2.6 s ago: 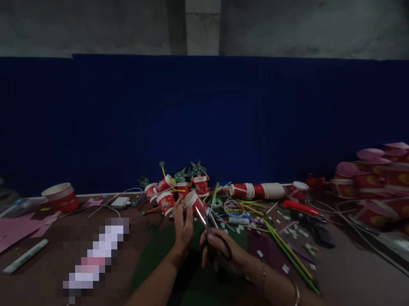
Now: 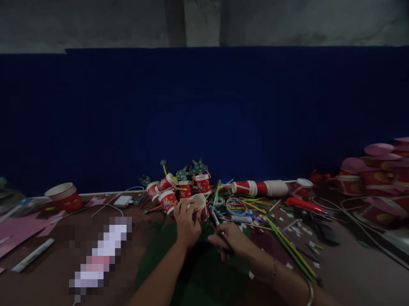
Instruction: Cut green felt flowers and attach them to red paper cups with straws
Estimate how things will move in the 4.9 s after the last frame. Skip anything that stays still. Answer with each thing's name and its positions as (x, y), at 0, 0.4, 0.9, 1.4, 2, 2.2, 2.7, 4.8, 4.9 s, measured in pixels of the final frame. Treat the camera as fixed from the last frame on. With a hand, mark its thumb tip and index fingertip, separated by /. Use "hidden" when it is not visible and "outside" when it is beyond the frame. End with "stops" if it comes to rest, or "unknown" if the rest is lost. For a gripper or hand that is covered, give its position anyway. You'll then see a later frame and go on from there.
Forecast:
black-handled scissors: (220, 230) (220, 229) (220, 230) (220, 228) (220, 225) (221, 222) (225, 223) (226, 225) (223, 232)
left hand: (198, 212)/(199, 210) (198, 212)/(199, 210) (198, 212)/(200, 210) (199, 212)/(200, 210) (199, 212)/(191, 199) (207, 214)/(189, 196) (203, 213)/(193, 197) (194, 212)/(193, 197) (190, 210)/(194, 199)
right hand: (211, 235)/(216, 243) (213, 230)/(217, 241) (212, 236)/(218, 243) (216, 226)/(216, 238) (217, 225)/(215, 235) (222, 220)/(216, 232) (217, 228)/(222, 230) (230, 220)/(220, 241) (222, 235)/(218, 248)

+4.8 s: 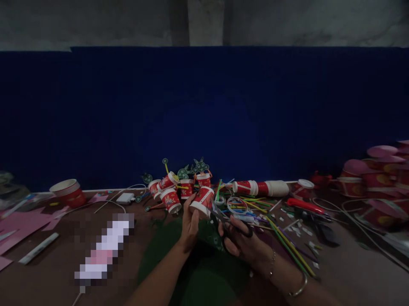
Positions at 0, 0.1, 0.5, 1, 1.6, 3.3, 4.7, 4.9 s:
red paper cup: (203, 202) (203, 208) (202, 203) (203, 205) (203, 207) (195, 203) (203, 209) (206, 210)
black-handled scissors: (227, 224) (223, 230) (224, 224) (219, 229) (220, 227) (230, 231) (234, 245) (234, 245)
long wooden stick: hidden hidden hidden hidden hidden hidden (251, 201) (240, 191)
left hand: (195, 210)/(194, 196) (192, 208)/(195, 197) (190, 205)/(184, 192) unknown
right hand: (231, 219)/(220, 239) (223, 233)/(219, 246) (224, 222)/(218, 236) (213, 235)/(213, 242) (218, 224)/(214, 235) (252, 259)/(241, 239) (249, 201)/(248, 200) (243, 184)/(243, 185)

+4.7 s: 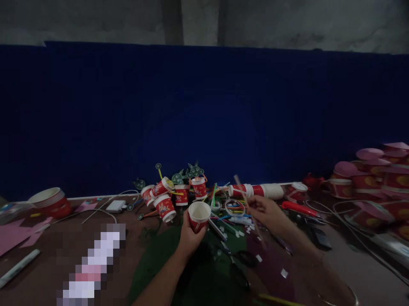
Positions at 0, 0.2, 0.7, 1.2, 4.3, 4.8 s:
red paper cup: (199, 217) (203, 218) (206, 221) (207, 223) (185, 214) (190, 213)
black-handled scissors: (231, 256) (231, 256) (231, 256) (231, 256) (231, 256) (226, 239)
long wooden stick: (249, 209) (237, 199) (223, 203) (218, 209) (214, 266) (206, 270)
left hand: (206, 224)/(194, 207) (210, 228)/(200, 208) (212, 233)/(201, 209) (211, 236)/(204, 210) (192, 213)/(182, 207) (200, 217)/(188, 206)
right hand: (246, 210)/(245, 208) (241, 192)/(240, 193) (224, 196)/(225, 197) (220, 200)/(221, 203) (215, 288)/(213, 284) (239, 251)/(231, 246)

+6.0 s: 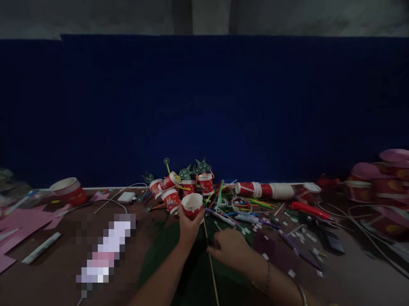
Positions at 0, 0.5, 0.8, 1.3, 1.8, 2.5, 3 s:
long wooden stick: (210, 259) (230, 218) (239, 238) (229, 247) (224, 253) (215, 251) (218, 253)
left hand: (202, 209)/(189, 200) (199, 207)/(186, 199) (202, 210)/(189, 201) (205, 211)/(192, 202) (208, 215)/(193, 201) (208, 216)/(193, 202) (209, 218)/(194, 202)
right hand: (213, 247)/(218, 246) (228, 220)/(228, 224) (220, 229)/(216, 228) (215, 230)/(208, 231) (212, 234)/(208, 233) (209, 226)/(204, 226) (208, 226)/(206, 238)

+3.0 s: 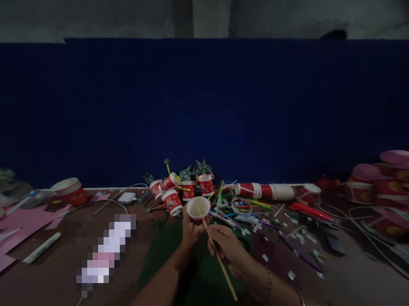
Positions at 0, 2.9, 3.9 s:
red paper cup: (198, 211) hidden (191, 205)
long wooden stick: (217, 253) (224, 249) (219, 282)
right hand: (207, 226)/(206, 239) (212, 223)/(209, 232) (223, 250)/(226, 261)

